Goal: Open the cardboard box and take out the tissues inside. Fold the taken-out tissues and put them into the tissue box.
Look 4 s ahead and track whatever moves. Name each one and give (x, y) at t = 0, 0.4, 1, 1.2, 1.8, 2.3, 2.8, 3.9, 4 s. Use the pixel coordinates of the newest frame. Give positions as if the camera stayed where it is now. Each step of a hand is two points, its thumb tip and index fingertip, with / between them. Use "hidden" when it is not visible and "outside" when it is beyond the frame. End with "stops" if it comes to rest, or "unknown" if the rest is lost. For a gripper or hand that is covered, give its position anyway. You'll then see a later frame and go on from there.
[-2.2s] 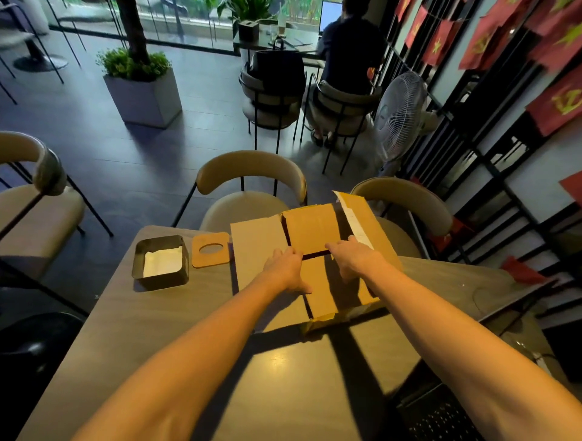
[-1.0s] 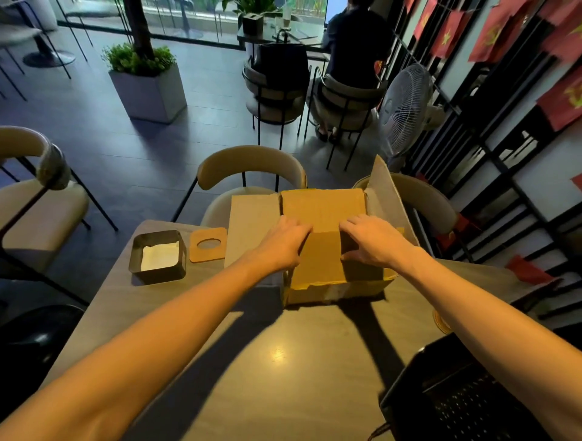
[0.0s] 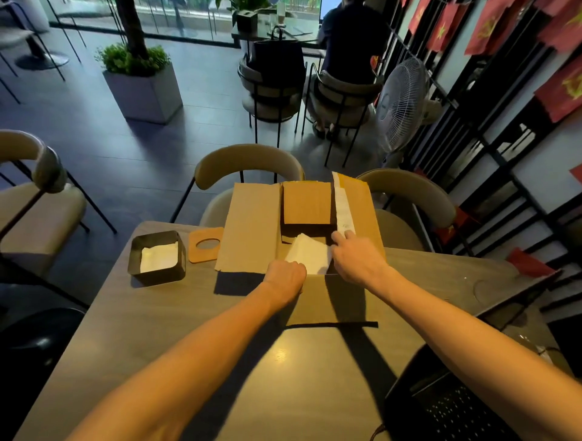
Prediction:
stack of white tissues: (308, 255) (308, 255) (308, 255) (308, 255) (302, 254) (306, 232) (188, 256) (138, 377) (139, 376)
left hand: (297, 280)/(295, 270) (286, 278)/(284, 270) (291, 289)/(287, 274) (308, 253)/(296, 247) (289, 256)/(286, 257) (302, 232)/(300, 225) (193, 239)/(193, 228) (159, 336)/(152, 329) (158, 335)/(153, 327)
right hand: (335, 259)/(335, 250) (383, 261)/(386, 247) (363, 259)/(371, 247) (333, 247)/(341, 242) (307, 258)/(316, 258) (314, 245)/(315, 237) (214, 256)/(214, 241) (160, 347)/(158, 332) (162, 345)/(161, 330)

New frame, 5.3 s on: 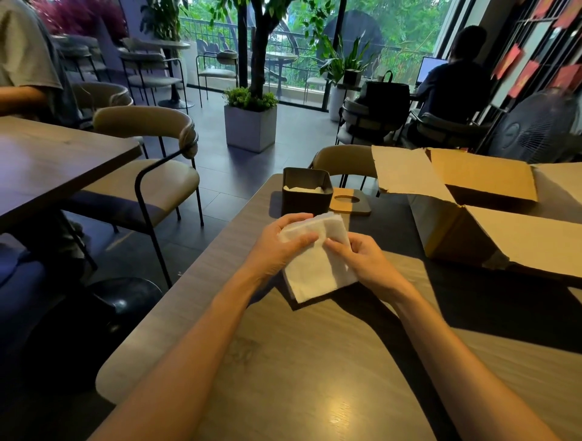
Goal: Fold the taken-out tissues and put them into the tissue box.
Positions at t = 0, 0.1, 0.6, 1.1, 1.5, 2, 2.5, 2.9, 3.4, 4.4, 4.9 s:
stack of white tissues: (316, 257) (317, 248) (311, 206) (306, 175) (305, 184) (304, 190) (305, 194) (304, 201) (300, 206) (290, 199) (290, 199)
dark square tissue box: (306, 192) (306, 192) (306, 192) (306, 192) (306, 192) (306, 192) (306, 192) (306, 192) (300, 220) (292, 209) (292, 209)
wooden lid with oval slot: (348, 201) (348, 201) (348, 201) (348, 201) (348, 201) (348, 201) (348, 201) (348, 201) (348, 201) (324, 186) (309, 177)
left hand: (315, 235)/(309, 215) (309, 235)/(304, 224) (288, 203)/(279, 195) (286, 178)/(292, 176) (291, 190)/(290, 182) (291, 189)/(290, 183) (284, 192)/(288, 179) (285, 202)/(292, 193) (279, 209)/(278, 196) (293, 206)/(275, 175) (292, 203)/(275, 174)
right hand: (328, 241)/(319, 238) (332, 234)/(324, 230) (334, 201)/(340, 208) (327, 179)/(318, 173) (317, 188)/(320, 188) (315, 192)/(318, 188) (320, 201)/(323, 197) (309, 202)/(313, 201) (316, 212)/(311, 206) (326, 204)/(329, 199) (283, 176)/(288, 171)

